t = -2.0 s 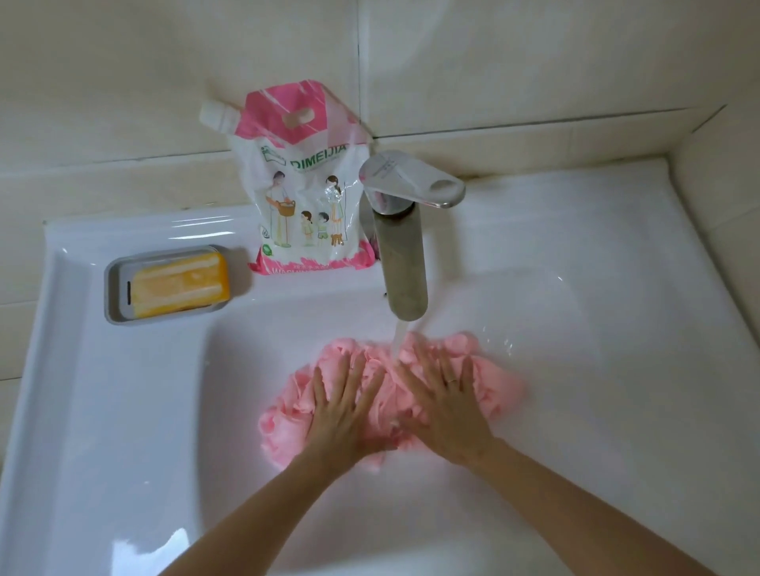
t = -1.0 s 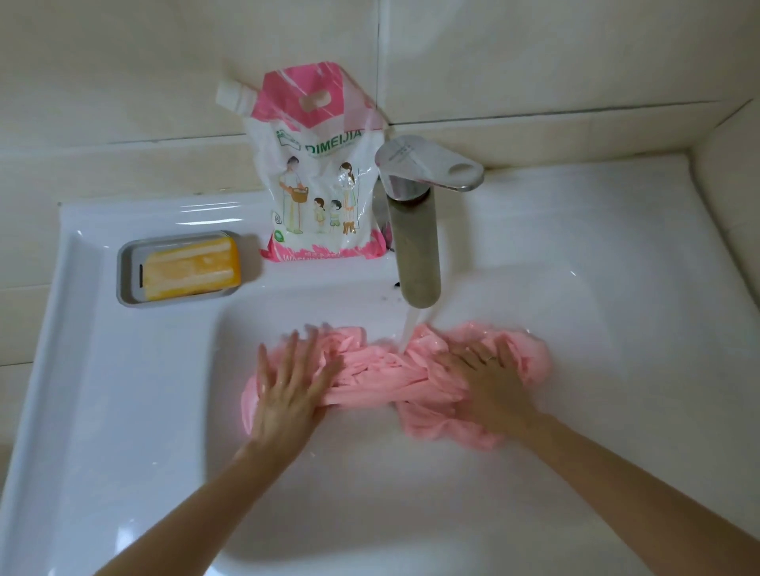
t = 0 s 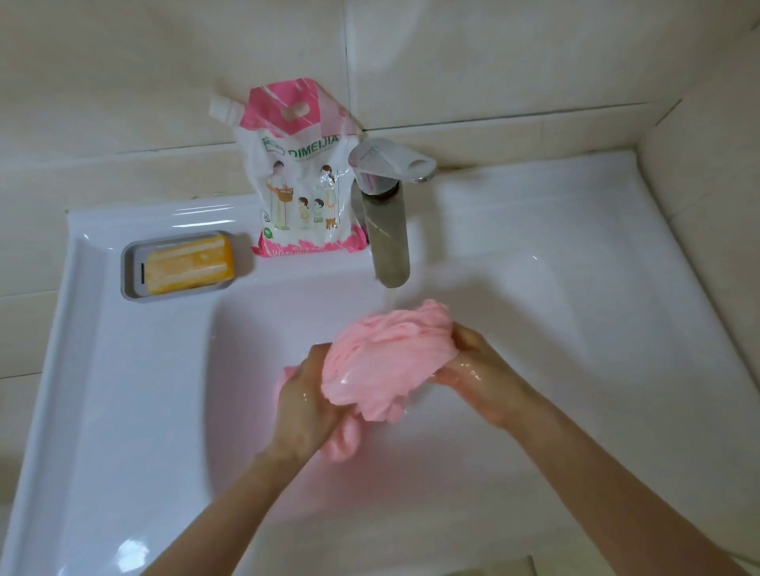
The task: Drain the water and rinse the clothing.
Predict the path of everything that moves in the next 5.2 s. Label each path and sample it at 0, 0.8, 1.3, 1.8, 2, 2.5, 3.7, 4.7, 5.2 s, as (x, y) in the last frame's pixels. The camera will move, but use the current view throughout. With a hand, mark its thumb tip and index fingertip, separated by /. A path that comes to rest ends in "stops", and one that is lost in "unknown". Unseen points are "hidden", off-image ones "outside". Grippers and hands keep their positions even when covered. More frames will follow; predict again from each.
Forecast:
pink shirt: (378, 368) (377, 387) (376, 390) (380, 390) (382, 383) (385, 372) (386, 376) (380, 393) (376, 394)
left hand: (358, 385)/(339, 363) (376, 413)/(367, 374) (382, 360)/(370, 347) (394, 431)/(362, 362) (380, 425)/(368, 371) (385, 352)/(381, 345) (367, 352)/(367, 358) (399, 429)/(380, 377) (363, 381)/(360, 380)
right hand: (413, 366)/(397, 329) (380, 378)/(387, 356) (385, 343)/(395, 354) (366, 400)/(376, 362) (369, 400)/(377, 360) (383, 342)/(395, 348) (380, 344)/(388, 346) (376, 401)/(381, 341) (372, 373)/(384, 361)

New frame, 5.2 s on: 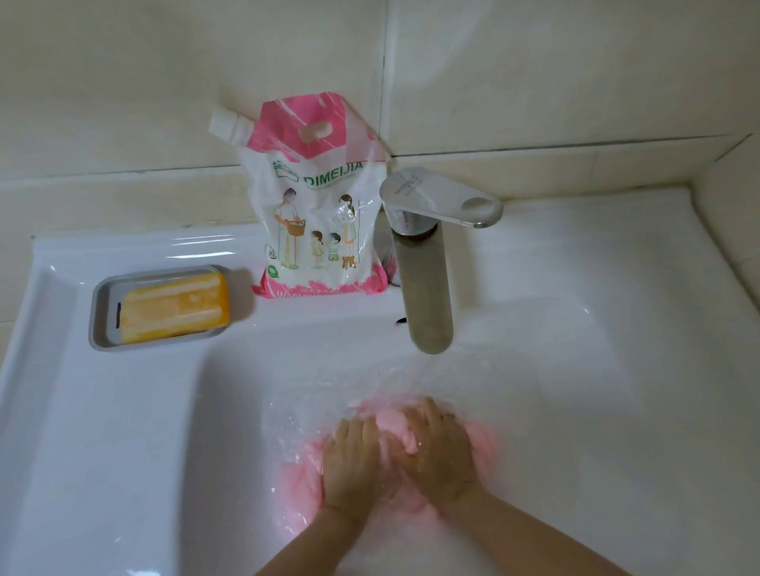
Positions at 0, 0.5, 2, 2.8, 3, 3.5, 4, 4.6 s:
pink shirt: (389, 457) (395, 449) (431, 439) (421, 439) (421, 439) (430, 469) (399, 479) (403, 456)
chrome faucet lever: (439, 198) (439, 198) (439, 198) (438, 203) (452, 219) stops
left hand: (376, 444)/(370, 440) (400, 415)/(378, 420) (376, 459)/(347, 418) (344, 479)/(318, 442) (339, 436)/(296, 422) (444, 445)/(393, 381) (380, 432)/(379, 427) (413, 409)/(384, 387)
right hand: (387, 436)/(400, 418) (410, 384)/(408, 403) (486, 341)/(508, 273) (528, 302)/(492, 224) (538, 342)/(523, 292) (423, 402)/(428, 410) (401, 418)/(407, 419) (421, 382)/(426, 397)

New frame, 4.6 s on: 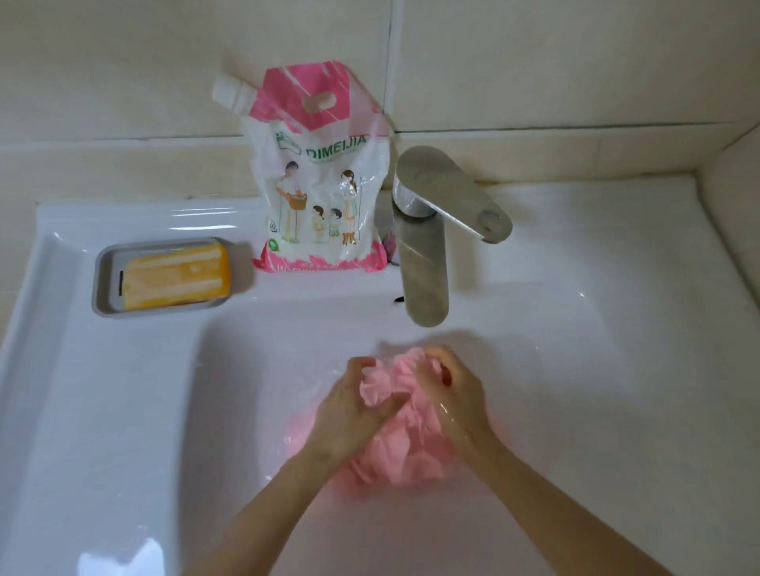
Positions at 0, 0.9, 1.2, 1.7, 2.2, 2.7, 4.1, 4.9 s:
pink shirt: (394, 428) (393, 424) (399, 409) (390, 442) (399, 432) (390, 455) (390, 438) (390, 410)
left hand: (406, 383)/(379, 362) (390, 403)/(388, 400) (393, 404)/(382, 374) (328, 463)/(339, 431) (362, 352)/(371, 357) (402, 456)/(372, 401) (379, 449)/(370, 410) (382, 389)/(377, 369)
right hand: (415, 358)/(420, 372) (380, 402)/(400, 382) (398, 364)/(412, 373) (441, 452)/(435, 415) (427, 346)/(418, 370) (390, 428)/(393, 393) (378, 431)/(391, 397) (392, 405)/(392, 374)

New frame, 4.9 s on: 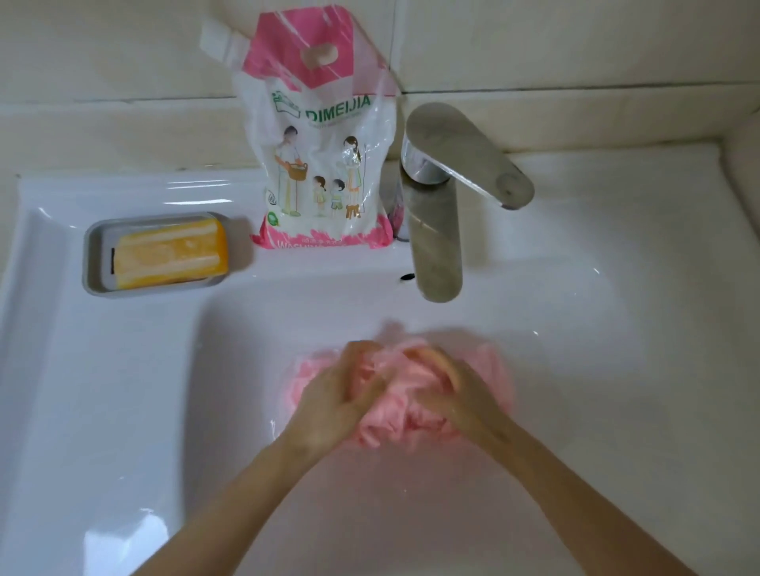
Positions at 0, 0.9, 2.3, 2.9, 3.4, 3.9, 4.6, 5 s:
pink shirt: (399, 392) (391, 380) (403, 378) (393, 395) (390, 397) (404, 403) (379, 410) (373, 419)
left hand: (391, 370)/(384, 350) (387, 361)/(384, 359) (397, 351)/(392, 354) (408, 422)/(369, 349) (393, 405)/(372, 373) (363, 401)/(364, 381) (421, 439)/(386, 381) (372, 390)/(377, 384)
right hand: (401, 386)/(400, 355) (401, 344)/(402, 362) (402, 339)/(411, 356) (395, 376)/(415, 327) (394, 369)/(406, 369) (448, 378)/(453, 360) (418, 355)/(427, 339) (411, 382)/(408, 364)

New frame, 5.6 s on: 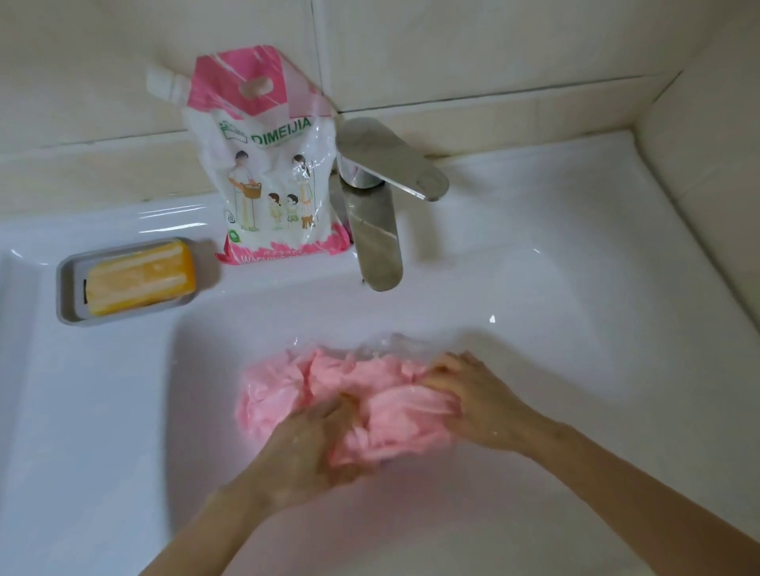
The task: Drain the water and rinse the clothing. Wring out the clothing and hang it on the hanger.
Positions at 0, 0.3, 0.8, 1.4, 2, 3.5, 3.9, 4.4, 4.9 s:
pink shirt: (350, 404) (351, 414) (340, 409) (333, 398) (329, 416) (317, 440) stops
left hand: (378, 457)/(361, 426) (409, 442)/(367, 369) (360, 377)/(365, 377) (400, 424)/(371, 352) (372, 387)/(370, 386) (361, 525)/(330, 466) (372, 551)/(328, 465) (359, 553)/(333, 471) (348, 504)/(308, 400)
right hand: (436, 414)/(406, 381) (375, 400)/(384, 360) (374, 366)/(380, 358) (384, 378)/(380, 356) (385, 380)/(385, 366) (360, 413)/(384, 389) (359, 407)/(378, 387) (379, 398)/(383, 369) (354, 431)/(363, 400)

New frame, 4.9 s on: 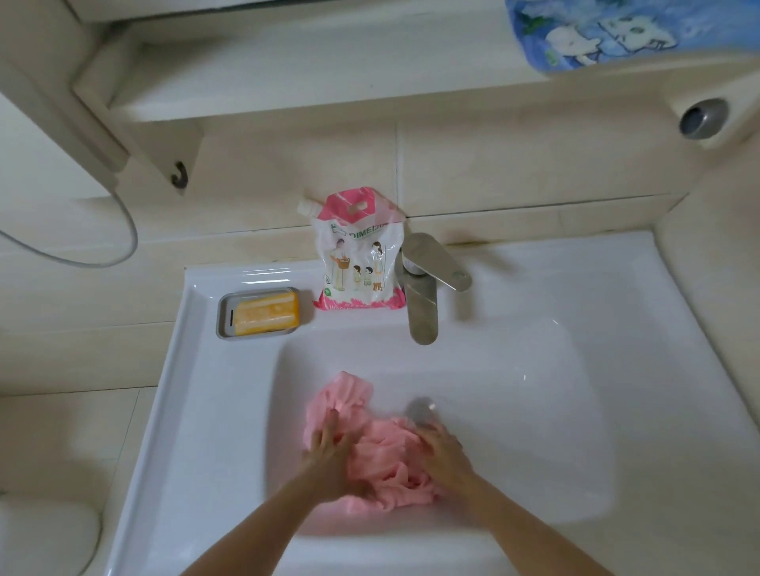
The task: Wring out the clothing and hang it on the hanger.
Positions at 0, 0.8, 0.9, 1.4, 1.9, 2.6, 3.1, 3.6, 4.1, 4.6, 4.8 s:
pink shirt: (368, 445) (400, 404) (401, 400) (406, 392) (431, 442) (426, 444) (424, 449) (445, 469) (438, 439) (434, 447) (434, 468)
left hand: (383, 497)/(361, 417) (310, 332)/(327, 333) (311, 319)/(326, 326) (394, 286)/(413, 292) (438, 443)/(428, 409) (399, 536)/(375, 527) (393, 501)/(394, 483) (398, 427)/(390, 418) (319, 335)/(300, 308) (380, 226)/(380, 223) (484, 141)/(475, 62)
right hand: (393, 444)/(403, 424) (549, 353)/(528, 342) (567, 338)/(546, 321) (565, 338)/(545, 315) (519, 368)/(501, 371) (458, 491)/(443, 488) (495, 461)/(496, 435) (494, 444)/(518, 425) (619, 372)/(652, 356) (562, 211)/(589, 134) (449, 201)/(465, 184)

